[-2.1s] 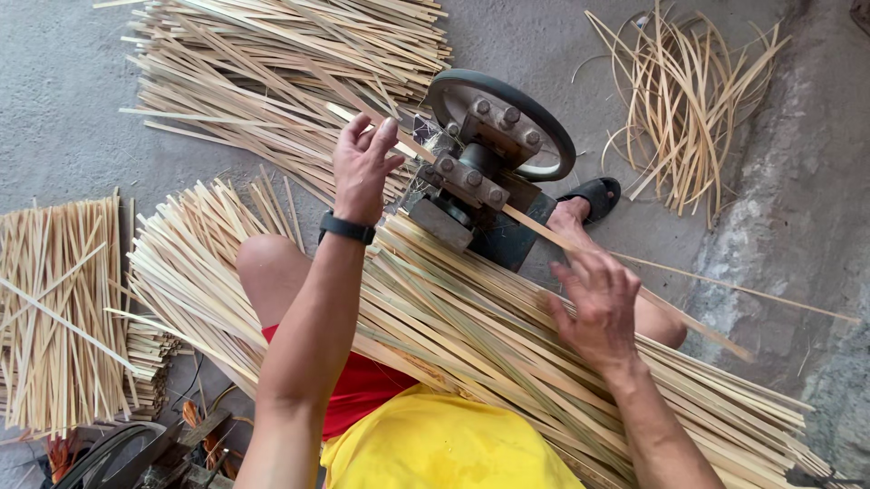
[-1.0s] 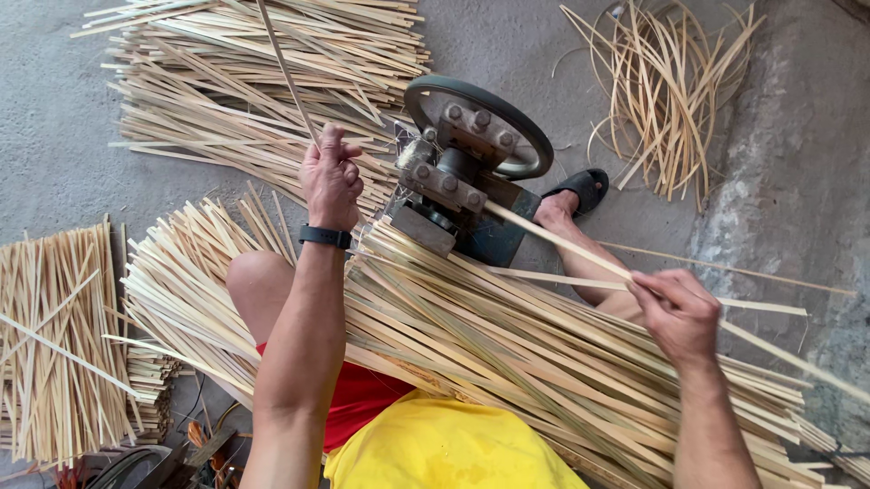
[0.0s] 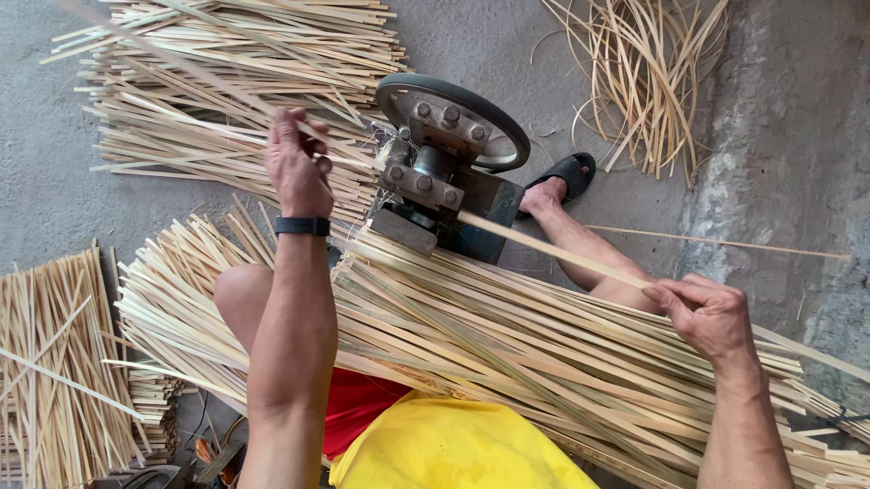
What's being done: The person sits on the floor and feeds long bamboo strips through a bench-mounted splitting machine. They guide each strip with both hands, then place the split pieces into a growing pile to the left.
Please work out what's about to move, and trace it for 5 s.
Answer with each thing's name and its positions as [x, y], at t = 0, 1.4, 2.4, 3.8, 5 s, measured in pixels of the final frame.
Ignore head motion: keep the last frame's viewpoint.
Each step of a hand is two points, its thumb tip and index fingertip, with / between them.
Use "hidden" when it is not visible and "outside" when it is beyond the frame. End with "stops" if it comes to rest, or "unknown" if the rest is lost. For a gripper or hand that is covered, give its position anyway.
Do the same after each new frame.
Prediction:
bunch of split bamboo strips: [224, 84] [163, 95] [224, 77] [212, 82] [241, 89]
long bamboo strip: hidden [628, 279] [154, 84] hidden hidden
long bamboo strip: hidden hidden hidden [618, 302] [151, 96]
left hand: [276, 110]/[301, 112] [211, 127]/[248, 124] [274, 126]/[289, 136] [256, 125]/[272, 131] [282, 132]/[296, 144]
right hand: [651, 288]/[653, 279] [620, 278]/[628, 270] [531, 317]/[532, 301] [583, 301]/[580, 292] [494, 322]/[504, 297]

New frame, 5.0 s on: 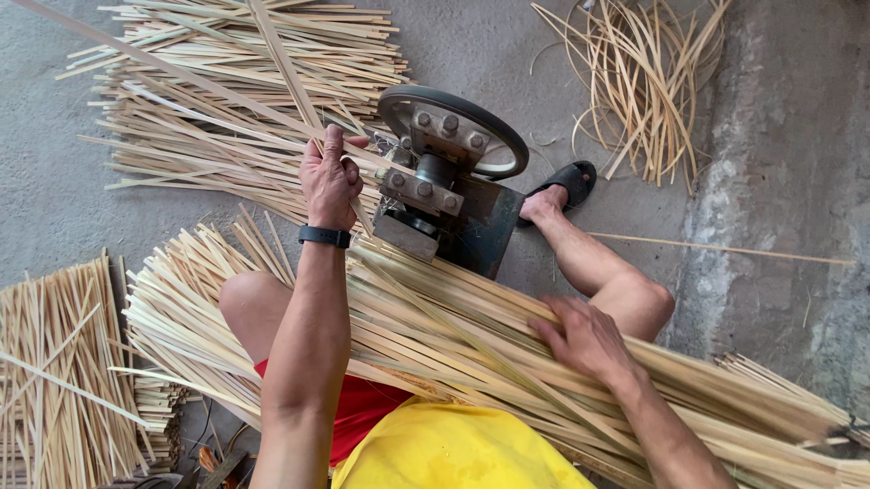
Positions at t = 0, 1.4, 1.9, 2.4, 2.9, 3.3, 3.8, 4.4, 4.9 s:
bunch of split bamboo strips: [290, 79] [285, 85] [263, 82] [245, 91] [282, 87] [238, 95] [281, 86] [236, 91] [288, 88]
long bamboo strip: hidden [478, 211] [182, 79] hidden hidden hidden hidden hidden hidden
long bamboo strip: hidden hidden [676, 294] [556, 248] [246, 110] hidden hidden hidden hidden
long bamboo strip: hidden hidden hidden hidden [645, 316] [663, 286] [463, 198] hidden hidden
long bamboo strip: hidden hidden hidden hidden hidden hidden hidden [665, 291] [463, 200]
left hand: [328, 123]/[340, 136] [335, 132]/[341, 138] [303, 119]/[313, 130] [298, 131]/[306, 141] [324, 131]/[331, 146] [276, 125]/[288, 134] [333, 134]/[333, 140] [282, 121]/[294, 131] [336, 133]/[337, 139]
right hand: [539, 320]/[547, 295] [547, 293]/[545, 285] [652, 294]/[651, 280] [540, 289]/[540, 277] [588, 311]/[586, 305] [653, 288]/[656, 278] [540, 288]/[541, 280] [620, 279]/[623, 272] [526, 293]/[530, 283]

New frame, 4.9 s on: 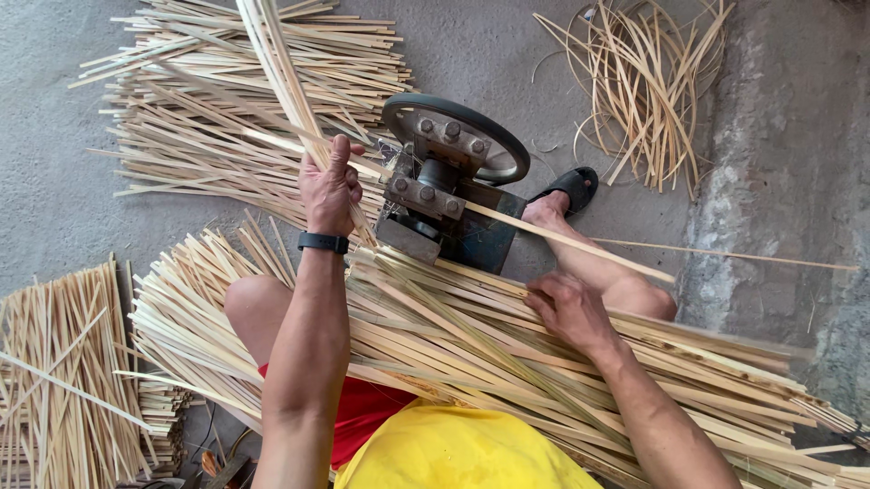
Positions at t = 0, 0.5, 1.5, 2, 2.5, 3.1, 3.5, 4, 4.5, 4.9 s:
bunch of split bamboo strips: [291, 92] [269, 91] [301, 96] [258, 94] [313, 92] [248, 96] [303, 101] [296, 99] [280, 101] [315, 100]
long bamboo strip: [465, 204] [189, 83] hidden hidden hidden hidden hidden hidden hidden hidden
long bamboo strip: hidden [686, 309] [242, 92] hidden hidden hidden hidden hidden hidden hidden
long bamboo strip: hidden hidden [664, 309] [669, 295] [305, 126] hidden hidden hidden hidden hidden
long bamboo strip: hidden hidden hidden hidden hidden [671, 303] [428, 188] [222, 85] hidden hidden
long bamboo strip: hidden hidden hidden hidden hidden hidden hidden [656, 327] [660, 296] [393, 170]
left hand: [338, 136]/[339, 143] [310, 128]/[316, 134] [341, 134]/[341, 138] [318, 138]/[313, 142] [358, 141]/[354, 142] [311, 136]/[309, 146] [357, 143]/[346, 142] [337, 134]/[336, 137] [345, 147]/[333, 142] [365, 147]/[358, 146]
right hand: [528, 298]/[532, 288] [638, 293]/[639, 282] [620, 308]/[620, 297] [556, 284]/[554, 272] [566, 297]/[563, 292] [600, 272]/[604, 261] [548, 301]/[551, 290] [628, 322]/[627, 312] [581, 287]/[584, 269] [563, 307]/[563, 301]

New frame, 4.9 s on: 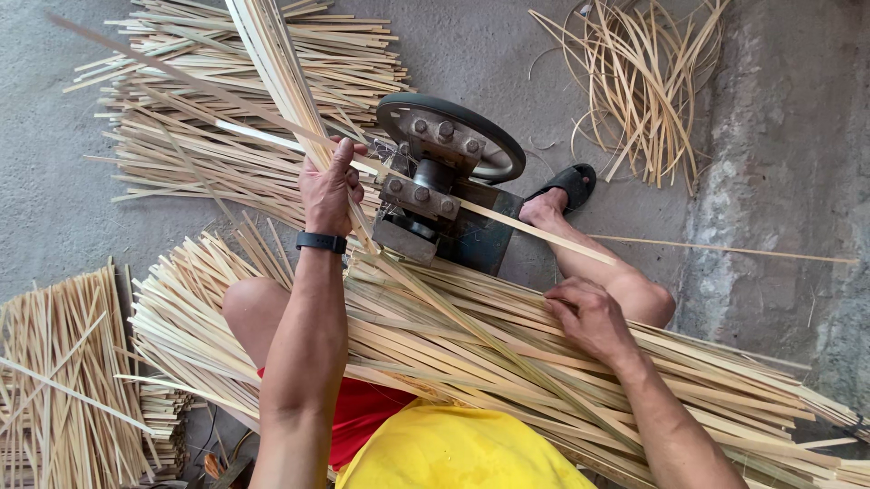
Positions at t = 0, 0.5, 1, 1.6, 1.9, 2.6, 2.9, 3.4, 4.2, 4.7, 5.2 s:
bunch of split bamboo strips: [292, 95] [248, 88] [263, 90] [249, 94] [241, 92] [285, 86] [221, 88] [273, 93] [205, 96] [270, 90] [223, 88]
long bamboo strip: [374, 166] [165, 86] hidden hidden hidden hidden hidden hidden hidden hidden hidden
long bamboo strip: hidden [674, 295] [461, 202] [170, 83] hidden hidden hidden hidden hidden hidden hidden
long bamboo strip: hidden hidden hidden [699, 296] [670, 293] [207, 82] hidden hidden hidden hidden hidden
long bamboo strip: hidden hidden hidden hidden hidden [656, 311] [678, 299] [556, 236] hidden hidden hidden
long bamboo strip: hidden hidden hidden hidden hidden hidden hidden [638, 316] [674, 305] [378, 170] [181, 108]
left hand: [344, 142]/[338, 142] [294, 126]/[301, 134] [334, 142]/[324, 140] [298, 130]/[303, 136] [311, 137]/[307, 145] [338, 132]/[337, 136] [283, 129]/[286, 140] [351, 153]/[342, 149] [278, 132]/[287, 146] [338, 147]/[338, 151] [289, 134]/[298, 143]
right hand: [549, 301]/[549, 295] [622, 270]/[625, 268] [556, 295]/[561, 294] [690, 298]/[699, 292] [589, 276]/[601, 268] [613, 303]/[615, 295] [668, 304]/[670, 293] [556, 289]/[555, 278] [591, 278]/[591, 264] [548, 333]/[546, 324] [586, 261]/[587, 254]

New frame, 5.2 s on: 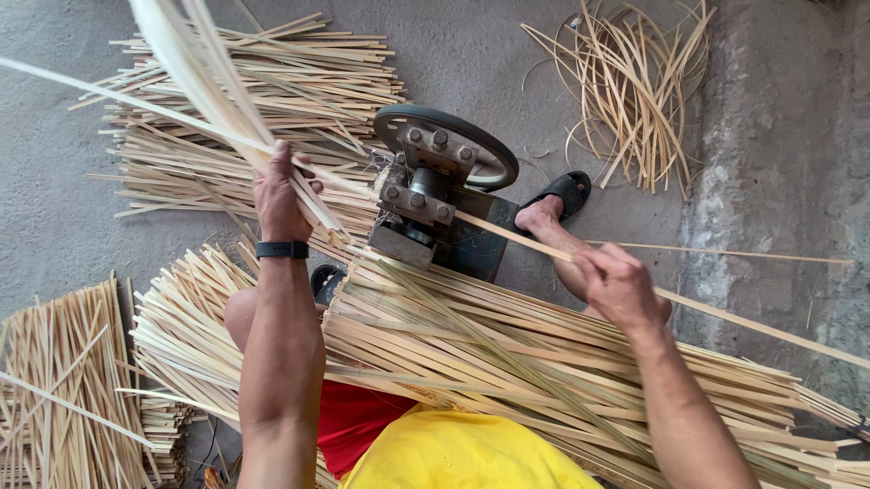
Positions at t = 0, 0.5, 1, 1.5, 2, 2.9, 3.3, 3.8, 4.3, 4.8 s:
bunch of split bamboo strips: [217, 98] [253, 92] [257, 95] [229, 107] [277, 100] [237, 103] [282, 96] [269, 101] [230, 108] [270, 96]
long bamboo strip: [659, 291] [399, 184] [171, 104] hidden hidden hidden hidden hidden hidden hidden
long bamboo strip: hidden hidden hidden [679, 297] [531, 232] hidden hidden hidden hidden hidden
long bamboo strip: hidden hidden hidden hidden hidden [665, 290] [410, 189] [184, 96] hidden hidden
long bamboo strip: hidden hidden hidden hidden hidden hidden hidden [632, 323] [698, 299] [583, 248]
left hand: [282, 141]/[291, 149] [324, 148]/[327, 152] [314, 146]/[316, 150] [302, 157]/[301, 155] [351, 156]/[334, 151] [308, 141]/[311, 150] [348, 149]/[337, 143] [335, 147]/[327, 144] [294, 137]/[300, 147] [348, 153]/[332, 147]
right hand: [574, 259]/[574, 252] [539, 304]/[540, 297] [556, 325]/[559, 306] [654, 301]/[662, 286] [543, 298]/[545, 284] [614, 277]/[617, 265] [550, 299]/[550, 294] [592, 317]/[592, 309] [677, 295]/[676, 285] [548, 278]/[554, 263]

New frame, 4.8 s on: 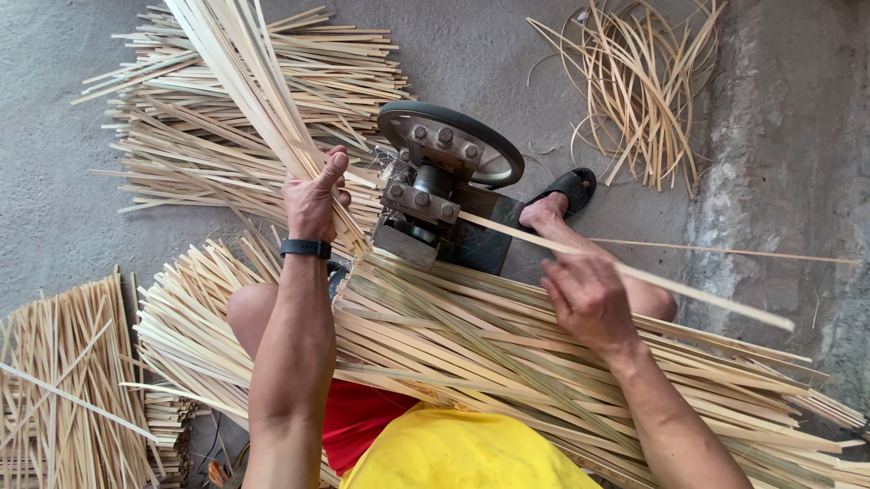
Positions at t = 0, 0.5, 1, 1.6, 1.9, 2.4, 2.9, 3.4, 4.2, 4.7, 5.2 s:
bunch of split bamboo strips: [261, 98] [282, 93] [242, 103] [265, 100] [263, 101] [278, 90] [289, 89] [254, 90] [281, 93] [240, 99] [273, 106]
long bamboo strip: [578, 253] [254, 114] hidden hidden hidden hidden hidden hidden hidden hidden hidden
long bamboo strip: hidden hidden hidden [665, 327] [669, 319] [651, 293] [297, 152] hidden hidden hidden hidden
long bamboo strip: hidden hidden hidden hidden hidden hidden [655, 311] [688, 293] [209, 97] hidden hidden
long bamboo strip: hidden hidden hidden hidden hidden hidden hidden hidden [701, 298] [585, 253] [294, 135]
left hand: [340, 155]/[325, 149] [344, 147]/[337, 145] [309, 142]/[312, 151] [331, 163]/[325, 157] [335, 166]/[326, 161] [354, 161]/[333, 149] [352, 149]/[343, 143] [317, 131]/[319, 140] [343, 147]/[334, 139] [317, 148]/[312, 148] [329, 142]/[322, 138]
right hand: [542, 282]/[548, 267] [574, 302]/[576, 291] [614, 305]/[621, 282] [644, 325]/[645, 315] [676, 327]/[676, 315] [609, 300]/[614, 280] [617, 307]/[618, 299] [610, 274]/[617, 262] [652, 290]/[655, 280] [557, 290]/[555, 276] [583, 312]/[585, 305]

